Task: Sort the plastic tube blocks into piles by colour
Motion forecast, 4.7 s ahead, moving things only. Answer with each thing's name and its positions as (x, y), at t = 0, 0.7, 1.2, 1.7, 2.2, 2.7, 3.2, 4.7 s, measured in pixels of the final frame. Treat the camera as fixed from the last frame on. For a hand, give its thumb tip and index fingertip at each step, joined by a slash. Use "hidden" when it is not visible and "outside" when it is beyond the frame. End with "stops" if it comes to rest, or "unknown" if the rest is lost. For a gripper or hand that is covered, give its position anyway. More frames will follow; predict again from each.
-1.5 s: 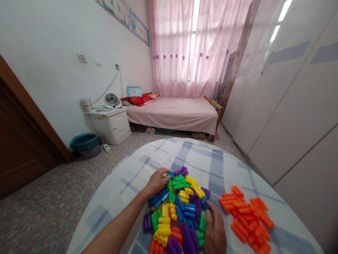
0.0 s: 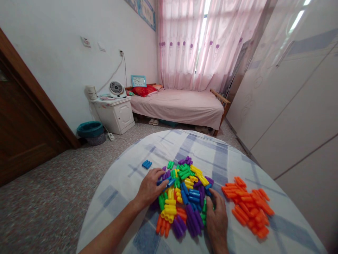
long blue tube block: (161, 183) (145, 170) (144, 173) stops
blue double tube block: (171, 183) (171, 183) (163, 183) (147, 166) stops
blue tube block: (184, 193) (184, 193) (184, 193) (184, 193) (184, 193) (186, 193) (186, 193) (142, 160)
left hand: (166, 179)/(166, 173) (146, 172)/(146, 163) (157, 190)/(163, 183) (146, 171)/(147, 166) (159, 176)/(161, 171) (187, 201)/(187, 187) (184, 201)/(188, 188) (167, 177)/(168, 171)

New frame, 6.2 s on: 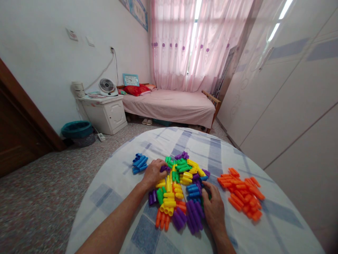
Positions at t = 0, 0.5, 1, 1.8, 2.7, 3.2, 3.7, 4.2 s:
small green tube block: (168, 159) (168, 159) (170, 164) (168, 144) (173, 138) stops
long green tube block: hidden hidden (176, 171) (176, 171) (176, 167) (164, 147) stops
left hand: (165, 171)/(168, 168) (168, 178)/(170, 176) (172, 172)/(173, 159) (168, 149)/(169, 143) (180, 169)/(181, 163) (164, 150)/(164, 146) (182, 164)/(177, 162) (178, 165)/(179, 163)

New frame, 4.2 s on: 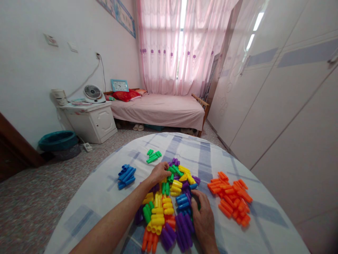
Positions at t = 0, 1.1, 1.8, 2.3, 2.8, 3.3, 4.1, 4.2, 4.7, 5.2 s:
green tube block: (170, 169) (165, 156) (165, 156) (165, 156) (165, 156) (165, 156) (165, 156) (166, 156) (162, 154) (159, 154)
green tube block: (177, 171) (177, 171) (179, 172) (180, 174) (176, 169) (158, 153) (152, 152) stops
left hand: (168, 174)/(169, 171) (168, 165)/(170, 162) (177, 178)/(181, 170) (177, 178)/(181, 174) (173, 175)/(180, 167) (158, 162)/(162, 157) (158, 155)/(161, 150) (162, 158)/(167, 154) (164, 156)/(167, 156) (178, 171)/(181, 163)

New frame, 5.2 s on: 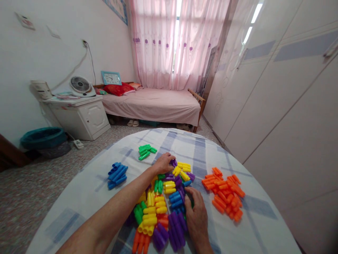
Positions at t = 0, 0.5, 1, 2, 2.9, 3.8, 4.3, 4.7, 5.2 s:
green triple tube block: (158, 186) (158, 186) (158, 186) (158, 186) (160, 183) (145, 167) (151, 155) (151, 159) (151, 159)
small green tube block: (161, 176) (161, 176) (161, 176) (161, 176) (161, 176) (161, 176) (161, 176) (164, 175) (148, 153)
left hand: (172, 168)/(175, 160) (173, 166)/(175, 164) (146, 181)/(148, 175) (151, 191)/(155, 181) (161, 187)/(164, 180) (150, 161)/(151, 162) (156, 157)/(158, 152) (167, 178)/(167, 173) (149, 156)/(153, 150)

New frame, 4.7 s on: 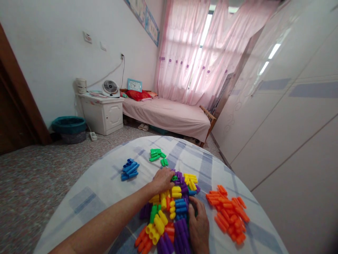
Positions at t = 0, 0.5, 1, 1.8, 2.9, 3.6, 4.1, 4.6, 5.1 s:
small green tube block: (174, 178) (162, 155) hidden hidden hidden hidden hidden hidden hidden
green tube block: hidden hidden hidden (191, 193) (189, 190) (160, 161) (159, 161) (159, 161) hidden
long green tube block: (154, 213) (154, 213) (154, 213) (154, 213) (154, 213) (154, 213) (154, 215) (150, 205) (153, 156)
left hand: (174, 183)/(175, 179) (161, 159)/(164, 154) (163, 165)/(166, 166) (184, 186)/(190, 186) (190, 195)/(187, 187) (161, 166)/(162, 161) (152, 222)/(160, 209) (151, 200)/(149, 199) (156, 155)/(154, 156)
right hand: (191, 204)/(189, 199) (191, 204)/(189, 199) (191, 205)/(189, 199) (190, 203)/(196, 191) (195, 204)/(192, 198) stops

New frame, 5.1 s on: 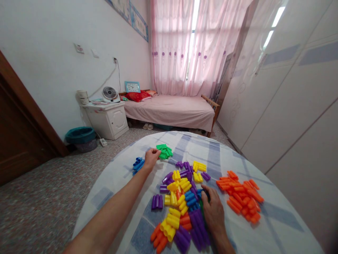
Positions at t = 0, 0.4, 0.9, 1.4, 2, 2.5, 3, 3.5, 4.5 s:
yellow tube block: (200, 167) (200, 167) (200, 167) (200, 167) (200, 167) (198, 165) (206, 155) stops
small yellow tube block: hidden hidden hidden hidden hidden hidden (195, 168) (199, 163) (201, 156)
short yellow tube block: (198, 177) (198, 177) (198, 177) (198, 177) (198, 177) (198, 177) (198, 177) (200, 177) (204, 156)
left hand: (162, 150)/(160, 152) (167, 168)/(167, 164) (170, 174)/(174, 172) (170, 172)/(175, 174) (168, 170)/(175, 173) (168, 169)/(175, 172) (168, 168)/(175, 172) (168, 169)/(175, 173) (169, 168)/(174, 176)
right hand: (203, 192)/(201, 187) (203, 192)/(201, 186) (204, 192)/(201, 187) (206, 192)/(203, 189) (204, 172)/(203, 165) (201, 169)/(198, 162) (206, 159)/(205, 154) (199, 165)/(197, 159) (205, 159)/(205, 154)

